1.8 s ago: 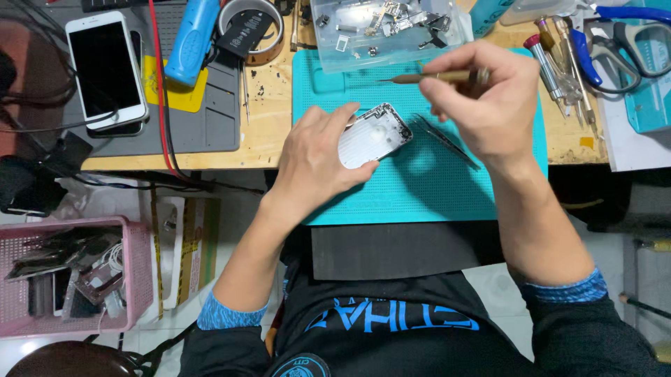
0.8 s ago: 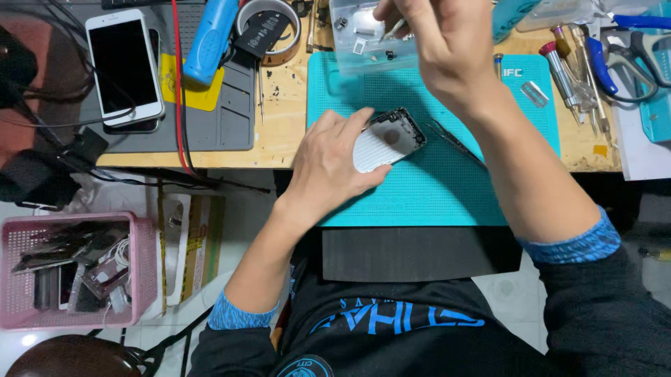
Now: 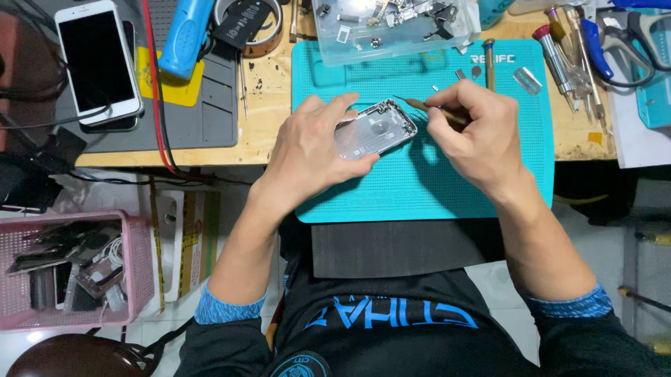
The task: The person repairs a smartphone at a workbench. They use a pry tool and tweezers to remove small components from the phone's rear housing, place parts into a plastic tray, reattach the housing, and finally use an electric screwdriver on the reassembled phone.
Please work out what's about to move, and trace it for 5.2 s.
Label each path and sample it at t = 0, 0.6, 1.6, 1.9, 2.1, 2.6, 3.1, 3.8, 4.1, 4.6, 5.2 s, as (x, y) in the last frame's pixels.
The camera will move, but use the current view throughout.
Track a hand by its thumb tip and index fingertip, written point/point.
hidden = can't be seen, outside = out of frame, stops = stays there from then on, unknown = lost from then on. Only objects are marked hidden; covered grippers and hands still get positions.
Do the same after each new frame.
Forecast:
brass precision screwdriver: (438, 111) (436, 125) (428, 123) (425, 121) (424, 121) (422, 123) (424, 121) (421, 118) (423, 117) (428, 118) outside
left hand: (369, 159)/(354, 96) (374, 162)/(361, 100) (383, 151)/(369, 112) (383, 143)/(367, 118) (383, 143)/(363, 123) (381, 147)/(361, 125) (384, 148)/(364, 123) (383, 147)/(364, 120) (380, 146)/(359, 121) (382, 148)/(365, 119) (379, 157)/(353, 87)
right hand: (434, 109)/(436, 104) (429, 122)/(434, 120) (416, 123)/(420, 115) (407, 117)/(416, 116) (405, 115)/(413, 116) (404, 115)/(411, 115) (407, 117)/(413, 115) (406, 117)/(411, 108) (404, 114)/(414, 107) (414, 116)/(420, 110) outside

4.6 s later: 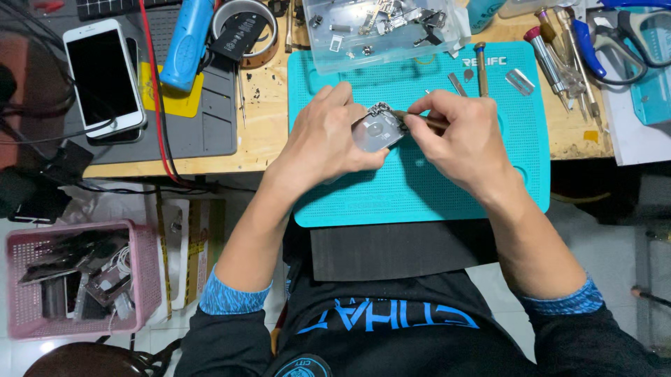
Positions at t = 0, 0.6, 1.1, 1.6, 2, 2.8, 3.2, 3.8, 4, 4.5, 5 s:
silver phone rear housing: (362, 139) (353, 134) (358, 139) (358, 137) (357, 133) (355, 125) stops
brass precision screwdriver: (424, 120) outside (442, 35) (479, 63) (501, 79) (505, 92) stops
curved metal tweezers: hidden (438, 134) (438, 134) (438, 134) (438, 134) (413, 102) (404, 100) (398, 98) (400, 99) (413, 98) (410, 102)
left hand: (380, 152)/(361, 124) (376, 161)/(347, 92) (362, 152)/(333, 98) (364, 165)/(349, 104) (359, 163)/(349, 96) (371, 138)/(357, 74) (375, 136)/(359, 77) (367, 115)/(361, 100) (366, 112)/(360, 108) stops
right hand: (410, 118)/(416, 112) outside outside/(325, 3) unknown

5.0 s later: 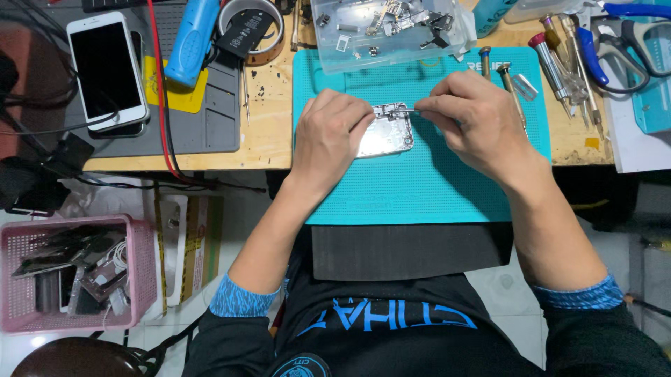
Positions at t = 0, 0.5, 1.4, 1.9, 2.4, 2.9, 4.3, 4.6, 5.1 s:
silver phone rear housing: (363, 133) (360, 131) (362, 132) (362, 132) (360, 132) (361, 131) (341, 136) (353, 130) (354, 129)
curved metal tweezers: (421, 110) (450, 83) (369, 34) (381, 44) (466, 24) (419, 123) (437, 98) (424, 111) (407, 116)
small metal bracket with flex cable: (390, 111) (406, 87) (335, 45) (336, 60) stops
left hand: (372, 117)/(368, 114) (358, 106)/(359, 84) (352, 113)/(354, 80) (353, 114)/(356, 81) (366, 120)/(361, 97) (366, 120)/(367, 102) (337, 115)/(348, 107) (357, 108)/(366, 102) (361, 104)/(368, 102)
right hand: (428, 113)/(422, 106) (462, 87)/(457, 80) (391, 32)/(382, 33) (393, 41)/(388, 37) (478, 43)/(474, 29) (417, 125)/(419, 117) (432, 98)/(436, 93) (422, 113)/(424, 103) (405, 119)/(407, 110)

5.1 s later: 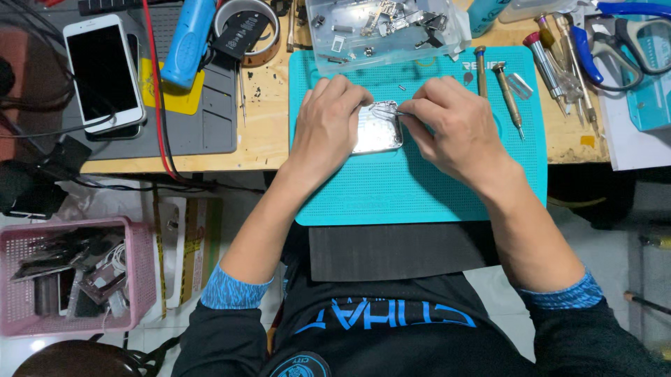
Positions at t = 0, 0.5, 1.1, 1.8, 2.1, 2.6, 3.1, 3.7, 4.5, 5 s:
silver phone rear housing: (353, 129) (354, 129) (353, 129) (317, 127) (309, 129) stops
curved metal tweezers: (406, 115) (406, 112) (406, 110) (443, 89) (441, 91) (415, 111) (410, 110) (404, 110) (407, 110) (401, 109)
left hand: (360, 104)/(367, 102) (359, 105)/(369, 103) (359, 105)/(368, 102) (310, 102)/(318, 97) (299, 102)/(307, 97) (289, 100)/(300, 90) stops
right hand: (403, 119)/(406, 110) (404, 120)/(406, 108) (406, 115)/(407, 107) (448, 93)/(450, 91) (440, 94)/(446, 88) (417, 115)/(417, 106) (408, 115)/(409, 107) (403, 116)/(404, 105) (404, 115)/(406, 107) (400, 117)/(400, 105)

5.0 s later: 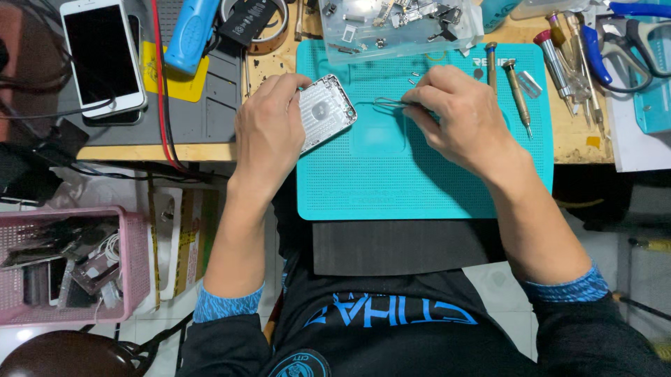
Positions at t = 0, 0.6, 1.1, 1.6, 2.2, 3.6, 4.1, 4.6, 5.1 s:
silver phone rear housing: (311, 118) (313, 118) (315, 119) (299, 114) (255, 109) (329, 116) (322, 115) (320, 115) (267, 107)
curved metal tweezers: (411, 105) (413, 106) (413, 109) (413, 106) (329, 152) (423, 112) (413, 111) (412, 112) (353, 131)
left hand: (295, 92)/(304, 81) (297, 91)/(307, 82) (299, 92)/(309, 84) (281, 86)/(291, 74) (226, 81)/(235, 67) (312, 90)/(323, 80) (303, 89)/(314, 76) (301, 89)/(311, 77) (240, 80)/(250, 67)
right hand: (409, 113)/(410, 100) (411, 113)/(413, 99) (413, 117)/(412, 105) (410, 113)/(411, 106) (334, 154)/(326, 142) (420, 115)/(426, 109) (408, 116)/(413, 109) (408, 115)/(412, 110) (356, 140)/(357, 128)

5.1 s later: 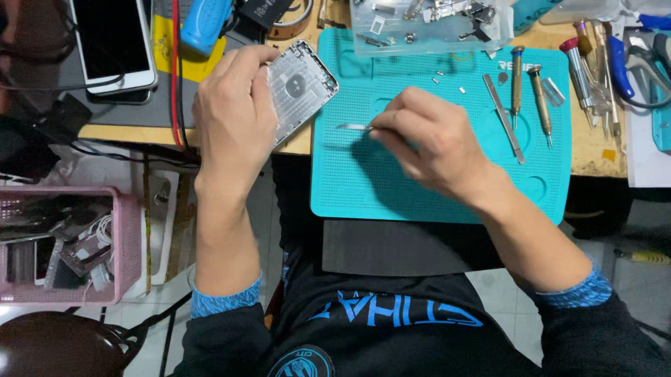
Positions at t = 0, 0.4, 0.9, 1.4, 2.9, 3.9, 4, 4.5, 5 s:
silver phone rear housing: (287, 97) (302, 101) (349, 109) (344, 109) (324, 98) (413, 118) (416, 114) (430, 109) (433, 114)
curved metal tweezers: (373, 129) (363, 138) (444, 112) (437, 112) (424, 114) (463, 105) hidden hidden hidden
left hand: (261, 67)/(273, 54) (275, 70)/(288, 55) (336, 78)/(346, 68) (330, 76)/(339, 69) (303, 69)/(314, 57) (391, 102)/(402, 70) (391, 101)/(400, 69) (398, 119)/(410, 85) (394, 123)/(403, 88)
right hand: (376, 138)/(379, 126) (373, 144)/(372, 131) (440, 119)/(449, 110) (434, 118)/(440, 111) (423, 116)/(429, 110) (465, 106)/(464, 98) (457, 108)/(450, 101) (463, 109)/(455, 105) (473, 110)/(465, 104)

